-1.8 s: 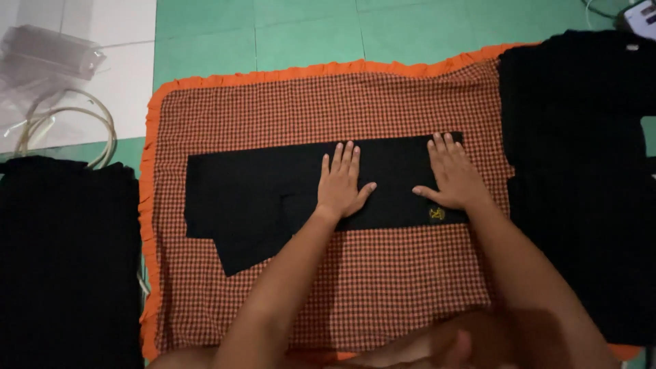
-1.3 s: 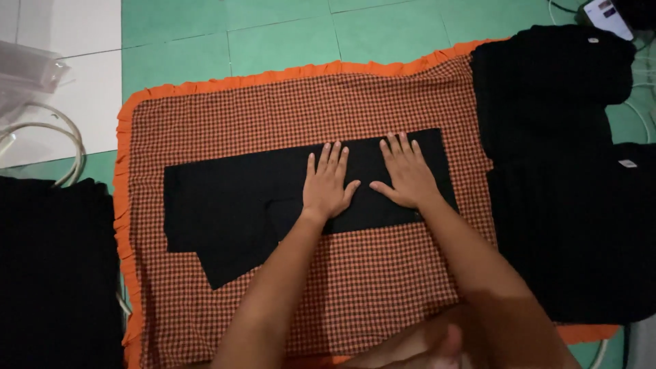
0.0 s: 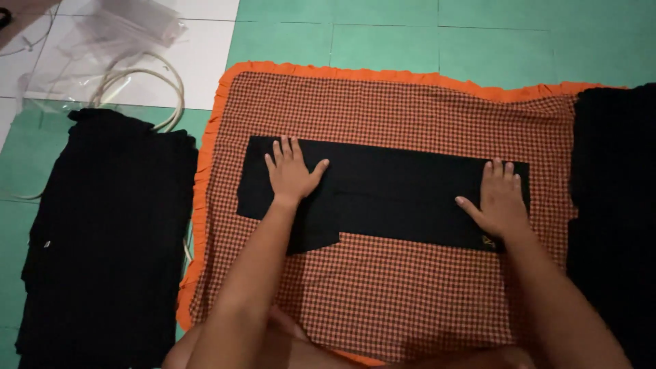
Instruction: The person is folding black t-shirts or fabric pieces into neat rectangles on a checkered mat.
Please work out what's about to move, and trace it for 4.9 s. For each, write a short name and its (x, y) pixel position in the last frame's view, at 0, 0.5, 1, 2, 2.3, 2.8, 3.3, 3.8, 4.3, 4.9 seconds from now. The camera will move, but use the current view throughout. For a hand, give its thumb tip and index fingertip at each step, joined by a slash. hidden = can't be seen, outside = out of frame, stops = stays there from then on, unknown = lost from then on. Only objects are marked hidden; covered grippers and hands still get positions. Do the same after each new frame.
left hand: (327, 163)/(293, 141) (290, 157)/(269, 134) (258, 224)/(259, 213) (262, 173)/(260, 151) (273, 164)/(266, 140) (284, 225)/(274, 206) (269, 231)/(267, 222) (264, 239)/(263, 230) (269, 238)/(262, 233) (266, 225)/(269, 227)
right hand: (458, 200)/(489, 165) (368, 229)/(357, 186) (291, 245)/(291, 232) (271, 250)/(274, 246) (265, 252)/(272, 249) (323, 244)/(324, 233) (330, 231)/(330, 224) (334, 231)/(345, 219) (336, 231)/(341, 227) (335, 238)/(335, 222)

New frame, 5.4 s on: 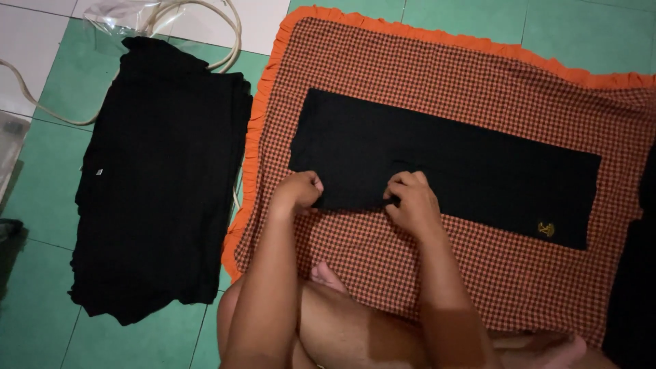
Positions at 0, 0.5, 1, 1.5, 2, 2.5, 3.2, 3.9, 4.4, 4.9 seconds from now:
left hand: (319, 189)/(318, 194) (321, 197)/(323, 201) (316, 179)/(328, 168) (332, 150)/(327, 154) (332, 118)/(324, 124) (333, 97)/(321, 102) (330, 101)/(317, 108) (356, 133)/(342, 105) (354, 128)/(334, 93) (370, 145)/(360, 110)
right hand: (390, 206)/(389, 200) (394, 205)/(391, 199) (394, 185)/(392, 177) (395, 173)/(398, 167) (399, 141)/(400, 134) (391, 136)/(386, 115) (386, 135)/(384, 116) (364, 152)/(377, 117) (361, 156)/(373, 118) (361, 164)/(375, 118)

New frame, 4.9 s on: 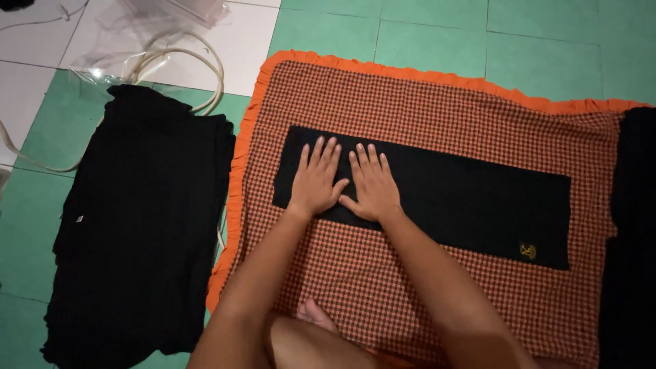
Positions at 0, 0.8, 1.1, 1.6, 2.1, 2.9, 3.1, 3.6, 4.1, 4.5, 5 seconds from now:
black t-shirt with gold logo: (422, 197) (422, 197) (422, 197) (422, 197) (422, 197) (422, 197) (422, 197) (423, 193) (428, 195) (434, 196) (439, 194)
left hand: (349, 181)/(338, 147) (345, 183)/(331, 149) (346, 184)/(334, 150) (444, 202)/(442, 175) (531, 237)/(521, 194) (530, 237)/(519, 194) (533, 237)/(520, 194) (535, 237)/(522, 194) (535, 238)/(521, 194) (535, 238)/(522, 194) (521, 231)/(528, 196)
right hand: (341, 199)/(353, 154) (363, 187)/(369, 153) (453, 189)/(456, 160) (562, 220)/(582, 202) (533, 219)/(552, 197) (549, 202)/(572, 201) (550, 207)/(567, 206) (558, 208)/(571, 198) (553, 213)/(554, 192) (563, 228)/(571, 187) (565, 228)/(572, 177)

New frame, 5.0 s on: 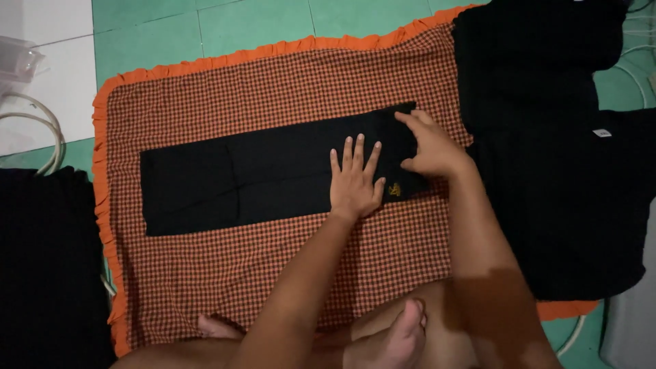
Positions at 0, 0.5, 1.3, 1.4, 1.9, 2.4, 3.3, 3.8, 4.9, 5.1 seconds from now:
black t-shirt with gold logo: (286, 172) (275, 174) (265, 176) stops
left hand: (382, 179)/(377, 144) (361, 152)/(362, 145) (340, 145)/(342, 148) (339, 145)/(342, 149) (341, 165)/(327, 152) (342, 155)/(334, 128) (341, 193)/(337, 160) (336, 158)/(328, 128) (352, 196)/(339, 146) (352, 200)/(340, 146)
right hand: (404, 165)/(400, 114) (384, 174)/(376, 123) (356, 180)/(347, 134) (353, 179)/(346, 133) (386, 148)/(380, 130) (361, 165)/(353, 135) (352, 164)/(347, 138) (347, 195)/(341, 149) (369, 203)/(367, 140) (370, 207)/(368, 142)

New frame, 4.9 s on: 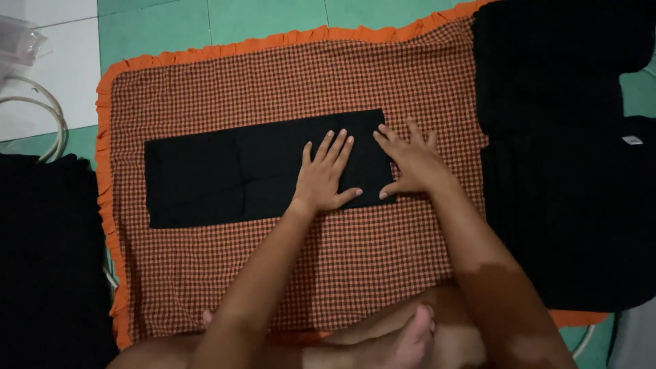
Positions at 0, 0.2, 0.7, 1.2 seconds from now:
left hand: (363, 192)/(351, 140) (363, 196)/(352, 141) (368, 162)/(359, 125) (382, 170)/(369, 135)
right hand: (380, 199)/(379, 135) (382, 203)/(380, 137) (376, 153)/(367, 125) (393, 136)/(398, 121)

